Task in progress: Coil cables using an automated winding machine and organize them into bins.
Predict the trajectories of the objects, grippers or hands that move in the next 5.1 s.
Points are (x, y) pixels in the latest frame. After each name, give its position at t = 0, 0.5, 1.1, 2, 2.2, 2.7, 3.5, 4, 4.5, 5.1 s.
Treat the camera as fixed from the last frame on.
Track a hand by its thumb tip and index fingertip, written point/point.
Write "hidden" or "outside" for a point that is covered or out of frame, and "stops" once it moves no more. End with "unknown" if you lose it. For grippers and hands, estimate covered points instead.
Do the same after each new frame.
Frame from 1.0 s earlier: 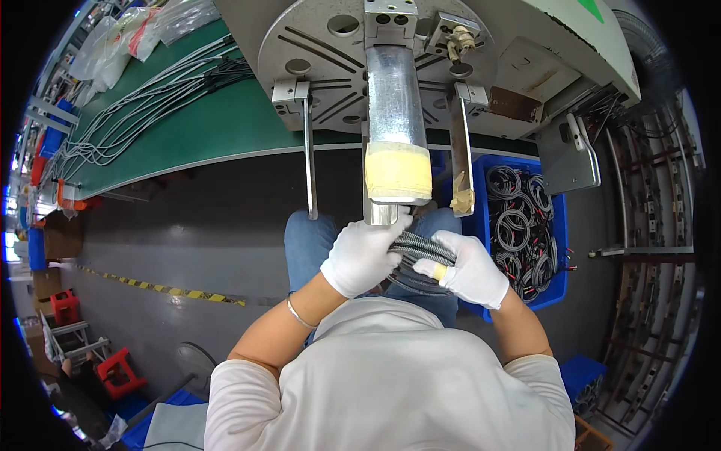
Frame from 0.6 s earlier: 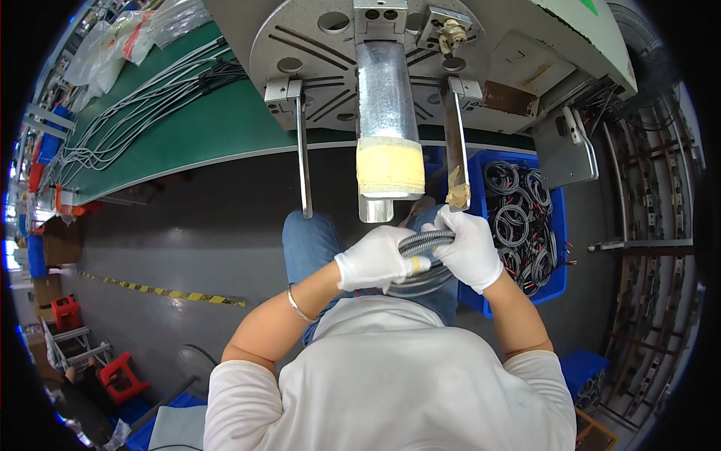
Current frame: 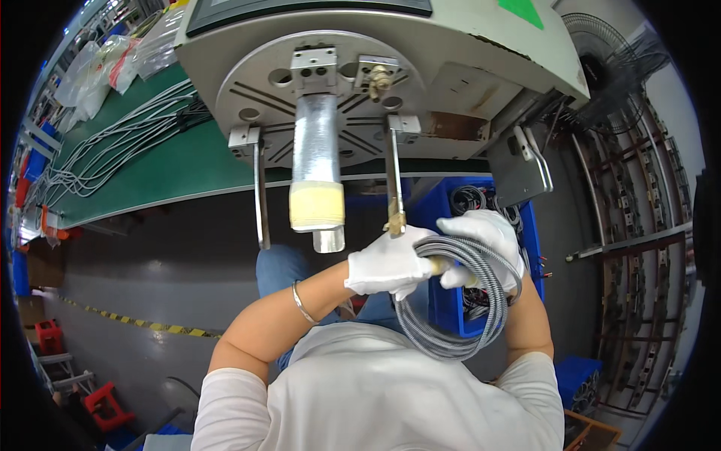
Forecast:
coiled gray braided cable: (453, 295) (535, 314) (549, 152) (528, 226) (522, 266) (479, 242) (439, 266) (444, 265) (437, 268) (445, 255)
left hand: (443, 271)/(436, 274) (504, 233)/(501, 247) (529, 139)/(527, 124) (499, 178)/(514, 157) (490, 225)/(501, 210) (454, 253)/(462, 221) (436, 282)/(426, 278) (433, 270)/(434, 253) (427, 277)/(416, 270) (447, 275)/(432, 275)
right hand: (446, 261)/(447, 225) (543, 232)/(535, 238) (547, 140)/(543, 132) (561, 167)/(560, 162) (536, 216)/(539, 196) (503, 244)/(501, 222) (448, 284)/(455, 274) (442, 270)/(451, 264) (443, 259)/(456, 251) (454, 225)/(472, 234)

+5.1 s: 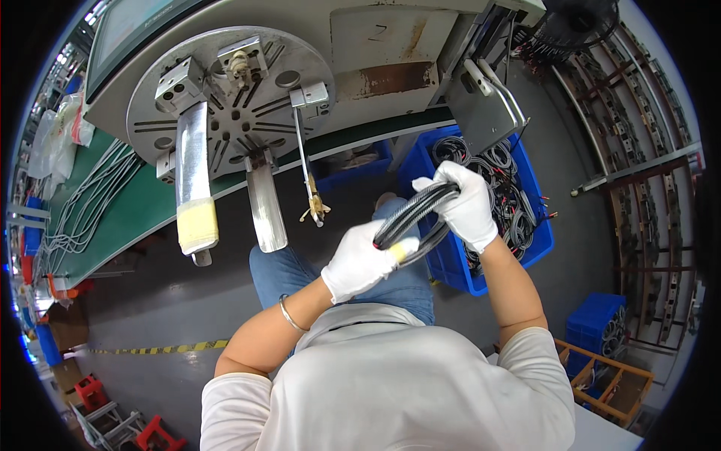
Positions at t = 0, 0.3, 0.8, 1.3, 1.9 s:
coiled gray braided cable: (416, 222) (451, 219) (587, 114) (495, 35) (466, 34)
left hand: (419, 245)/(406, 246) (457, 245)/(440, 245) (539, 233)/(556, 208) (481, 59)/(475, 64) (450, 49)/(445, 56)
right hand: (421, 187)/(442, 192) (447, 197)/(474, 198) (612, 99)/(607, 114) (527, 35)/(513, 53) (494, 33)/(483, 51)

